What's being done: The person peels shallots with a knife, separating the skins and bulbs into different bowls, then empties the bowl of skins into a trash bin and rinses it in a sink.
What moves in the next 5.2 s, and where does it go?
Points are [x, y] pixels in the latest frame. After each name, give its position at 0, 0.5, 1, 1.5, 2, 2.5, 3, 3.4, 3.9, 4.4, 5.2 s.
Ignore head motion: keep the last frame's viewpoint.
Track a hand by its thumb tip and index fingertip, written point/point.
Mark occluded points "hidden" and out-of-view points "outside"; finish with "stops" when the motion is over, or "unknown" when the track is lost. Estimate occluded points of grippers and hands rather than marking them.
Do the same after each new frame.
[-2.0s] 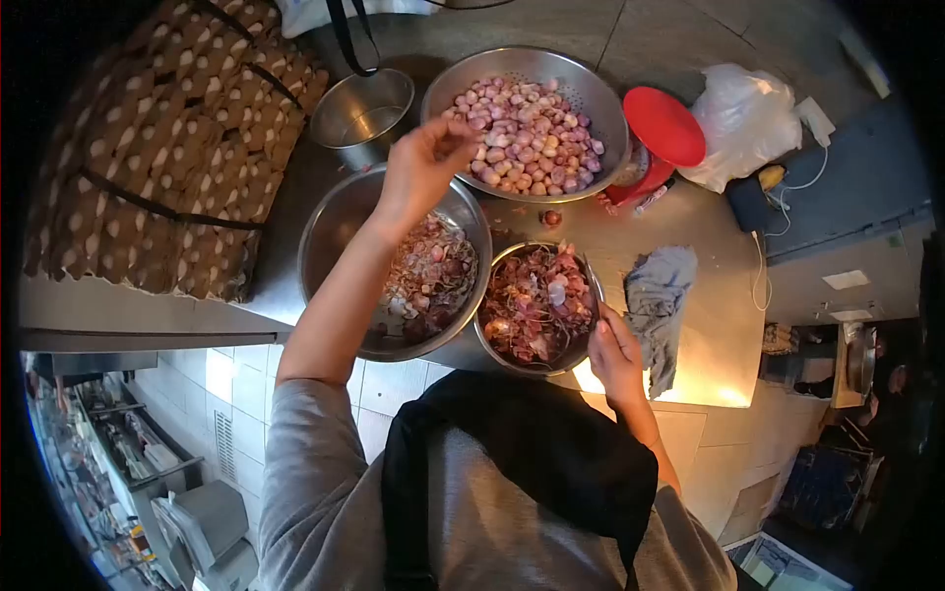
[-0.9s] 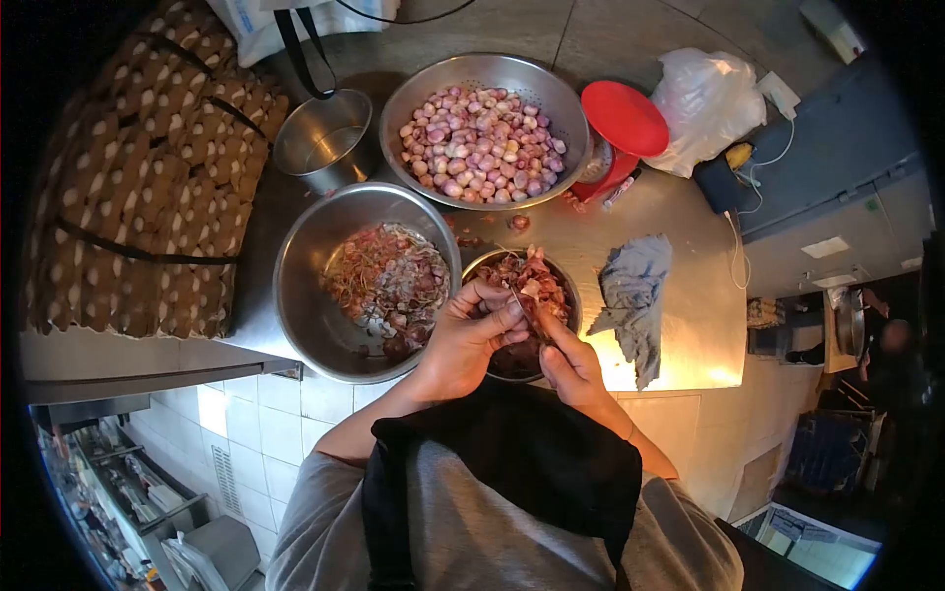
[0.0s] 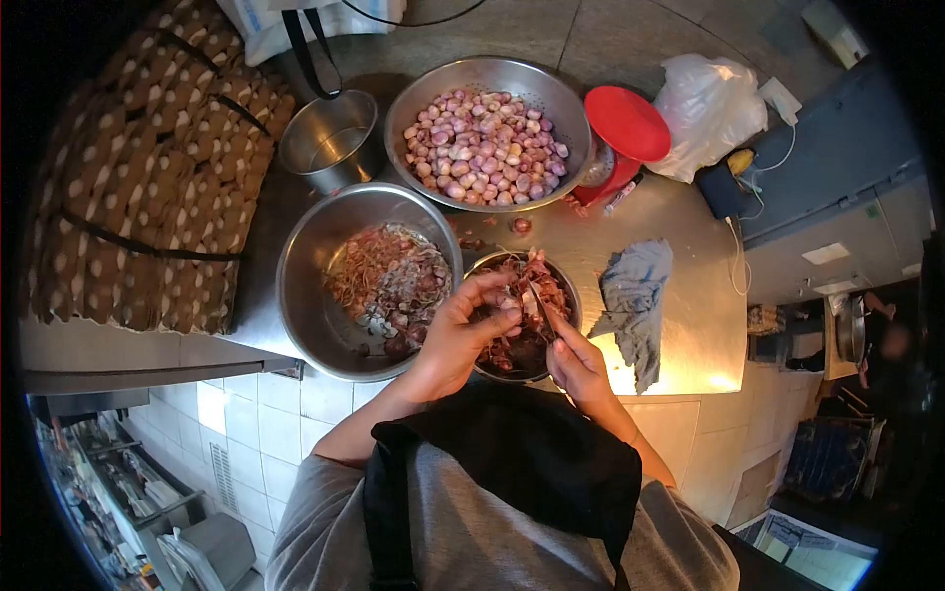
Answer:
small shallot: [511, 303] [519, 305] [532, 316] [534, 315] [532, 308] [527, 313] [528, 307] [528, 308] [534, 307] [524, 304] [530, 300]
left hand: [512, 307]/[515, 291] [509, 308]/[504, 300] [525, 327]/[522, 316] [528, 321]/[533, 305] [521, 317]/[530, 299] [531, 327]/[522, 299] [529, 324]/[503, 286] [530, 324]/[505, 288] [529, 319]/[513, 293] [524, 313]/[510, 293] [519, 308]/[526, 293]

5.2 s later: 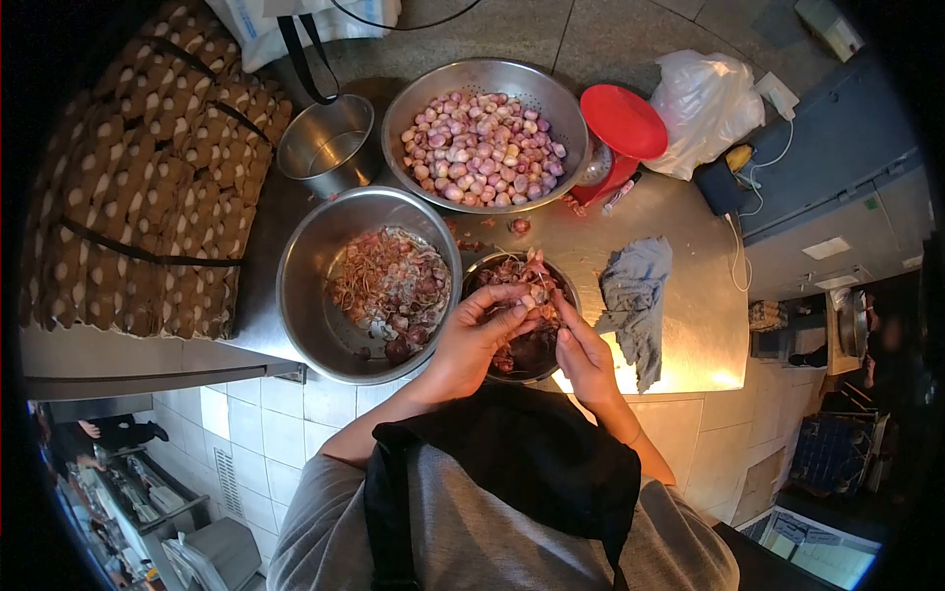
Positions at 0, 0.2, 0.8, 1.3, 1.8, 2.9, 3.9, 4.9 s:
small kitchen knife: [558, 313] [544, 320] [548, 315] [552, 314] [560, 313] [564, 311] [544, 322] [515, 327]
left hand: [517, 309]/[525, 294] [525, 316]/[526, 296] [525, 314]/[521, 295] [521, 309]/[525, 295] [510, 302]/[521, 287] [511, 305]/[513, 289] [414, 300]/[419, 285] [401, 268]/[410, 255]
right hand: [562, 331]/[555, 299] [557, 342]/[543, 309] [560, 336]/[546, 306] [565, 334]/[549, 302] [573, 330]/[556, 303] [577, 323]/[555, 299] [549, 341]/[543, 308] [519, 354]/[522, 311]

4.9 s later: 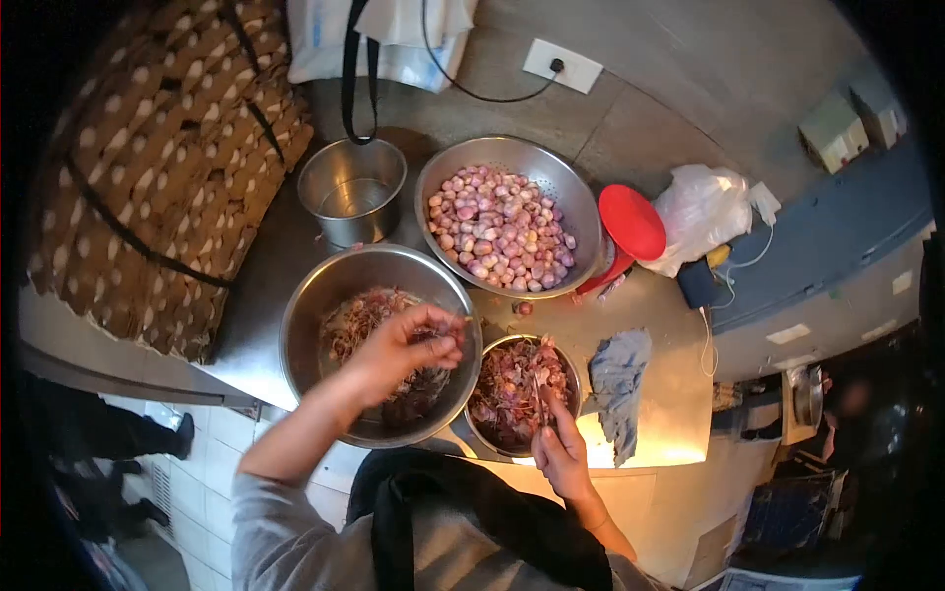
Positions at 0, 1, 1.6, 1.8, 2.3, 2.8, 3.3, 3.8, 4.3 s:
small kitchen knife: [540, 406] [580, 438] [630, 412] [621, 416] [591, 406] [553, 411] [560, 385] [560, 384] [580, 381]
purple shallot: [455, 331] [570, 435] [606, 422] [595, 421] [554, 424] [544, 396] [550, 392] [547, 393] [554, 389]
left hand: [451, 343]/[458, 330] [566, 449]/[568, 430] [603, 434]/[601, 412] [596, 430]/[595, 409] [550, 429]/[552, 407] [540, 397]/[540, 384] [545, 396]/[546, 381] [550, 402]/[543, 366] [551, 397]/[555, 377]
right hand: [545, 431]/[546, 392] [582, 455]/[581, 430] [640, 423]/[628, 423] [633, 425]/[621, 425] [604, 415]/[590, 412] [558, 440]/[553, 408] [566, 402]/[564, 386] [569, 402]/[564, 392] [586, 398]/[578, 372]

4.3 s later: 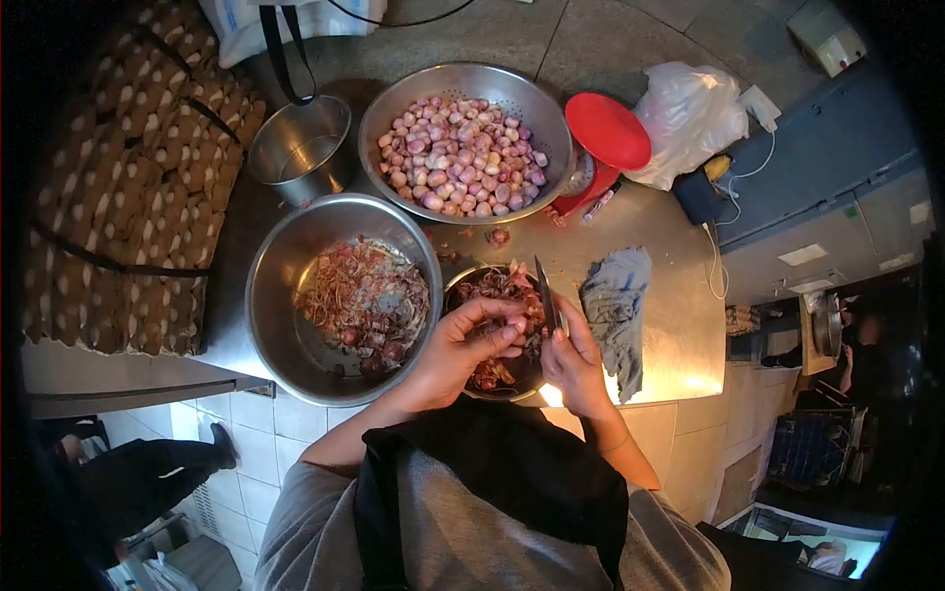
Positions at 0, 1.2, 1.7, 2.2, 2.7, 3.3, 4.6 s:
small kitchen knife: [551, 312] [546, 322] [552, 338] [542, 338] [552, 330] [558, 334] [537, 330]
left hand: [511, 333]/[515, 310] [506, 312]/[507, 296] [519, 326]/[519, 310] [518, 332]/[513, 312] [512, 323]/[520, 305] [486, 232]/[490, 210] [421, 302]/[433, 283]
right hand: [558, 332]/[549, 301] [553, 343]/[541, 309] [570, 355]/[545, 326] [556, 359]/[542, 322] [565, 351]/[547, 318] [565, 348]/[545, 328] [546, 349]/[538, 309]

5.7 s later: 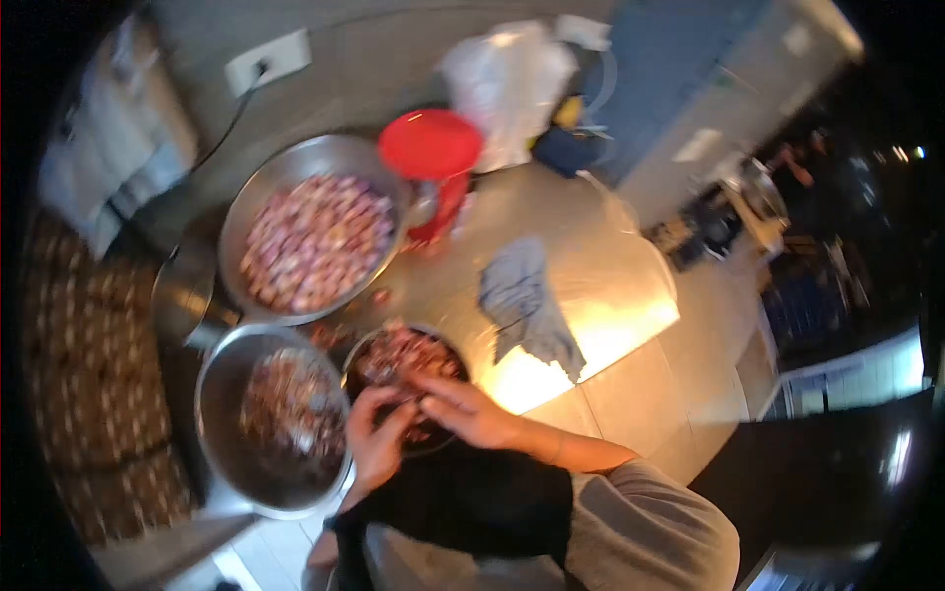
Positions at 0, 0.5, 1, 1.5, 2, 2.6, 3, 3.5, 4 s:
small kitchen knife: [412, 390] [415, 369] [411, 377] [408, 386] [366, 380] [410, 398] [410, 395] [408, 375] [404, 379]
large reddish shallot: [405, 399] [387, 384] [393, 384] [387, 399] [382, 400] [372, 389] [384, 393] [401, 391] [397, 391]
left hand: [406, 406]/[400, 395] [380, 391]/[373, 365] [400, 397]/[386, 369] [401, 406]/[365, 381] [391, 405]/[390, 387] [373, 399]/[361, 377] [385, 403]/[378, 384] [403, 401]/[391, 373] [405, 400]/[390, 374]
right hand: [428, 405]/[410, 377] [443, 392]/[425, 355] [430, 399]/[413, 363] [421, 405]/[407, 372] [378, 396]/[361, 363] [430, 421]/[414, 383] [427, 417]/[413, 378] [427, 392]/[417, 378] [426, 394]/[415, 385]

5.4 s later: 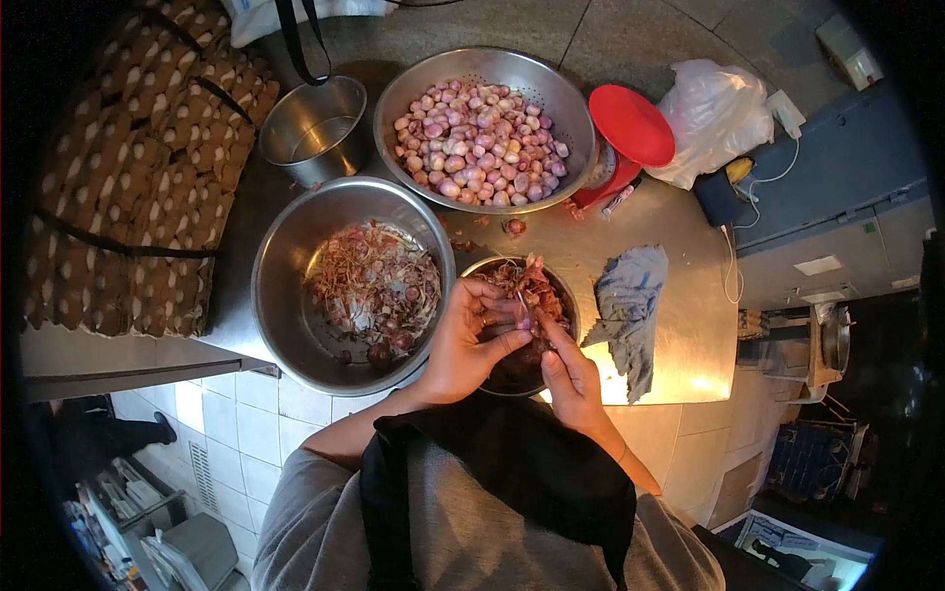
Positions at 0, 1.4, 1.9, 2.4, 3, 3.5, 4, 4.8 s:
small kitchen knife: [533, 322] [565, 311] [562, 320] [571, 321] [570, 311] [546, 319] [536, 325] [545, 336]
left hand: [526, 336]/[500, 293] [520, 324]/[528, 296] [513, 319]/[519, 298] [513, 313]/[530, 300] [515, 322]/[523, 319] [517, 315]/[521, 312] [515, 313]/[519, 304] [526, 328]/[526, 310]
right hand: [546, 353]/[545, 316] [573, 339]/[562, 308] [568, 347]/[560, 313] [584, 348]/[565, 315] [579, 337]/[569, 305] [561, 347]/[544, 314] [542, 355]/[539, 322] [546, 359]/[546, 324]

